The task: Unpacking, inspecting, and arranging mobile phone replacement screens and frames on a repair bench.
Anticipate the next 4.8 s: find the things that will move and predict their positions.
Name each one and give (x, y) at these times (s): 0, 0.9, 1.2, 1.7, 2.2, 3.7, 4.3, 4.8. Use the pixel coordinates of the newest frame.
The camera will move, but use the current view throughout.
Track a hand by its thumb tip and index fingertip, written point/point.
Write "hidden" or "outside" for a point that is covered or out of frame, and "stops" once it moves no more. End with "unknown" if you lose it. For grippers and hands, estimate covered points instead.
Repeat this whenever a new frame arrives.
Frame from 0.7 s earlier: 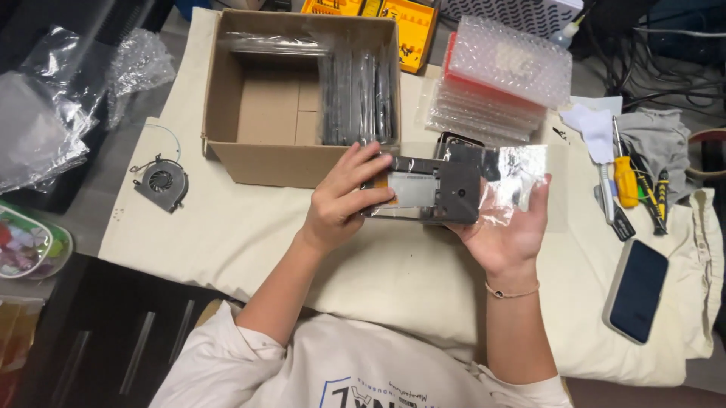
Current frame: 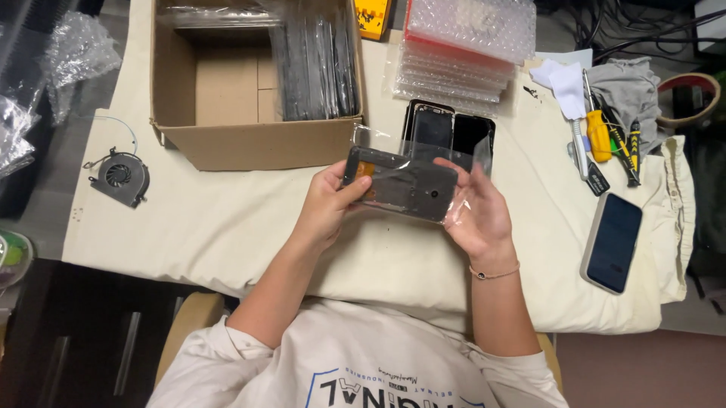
dark phone screen assembly with orange flex cable: (399, 185) (382, 184) (385, 192) (396, 202) (406, 207) (417, 211) (416, 214) (413, 219)
clear plastic sleeve: (417, 179) (421, 180) (430, 186) (423, 196) (426, 201) (415, 205) (414, 208) (409, 214)
left hand: (370, 178)/(371, 165) (352, 183)/(352, 177) (356, 190)/(354, 184) (363, 195)/(362, 191) (374, 203)/(374, 198) (348, 199)/(364, 189) (371, 210)/(373, 194) (373, 212)/(371, 207)
right hand: (477, 176)/(445, 169) (503, 195)/(515, 193) (532, 206)/(515, 190) (477, 219)/(458, 204) (454, 222)/(457, 208) (462, 229)/(457, 217) (464, 226)/(461, 213) (449, 237)/(447, 226)

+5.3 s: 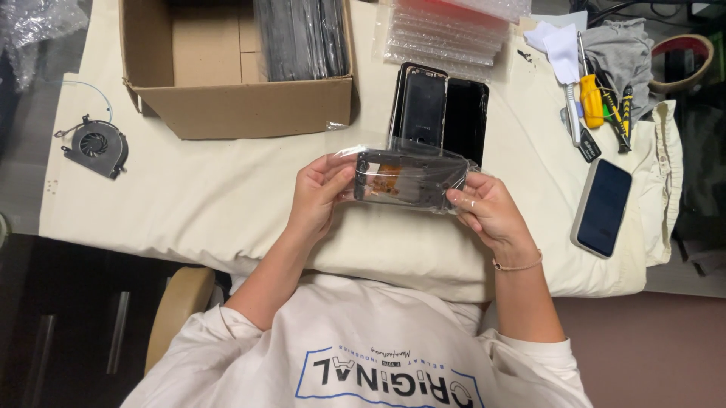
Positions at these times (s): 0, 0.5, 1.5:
dark phone screen assembly with orange flex cable: (411, 181) (423, 168) (423, 174)
clear plastic sleeve: (399, 173) (404, 155) (377, 164)
left hand: (356, 169)/(357, 155) (301, 191)/(330, 132) (366, 181)/(371, 154)
right hand: (447, 193)/(445, 182) (462, 182)/(457, 175) (466, 188)/(461, 178)

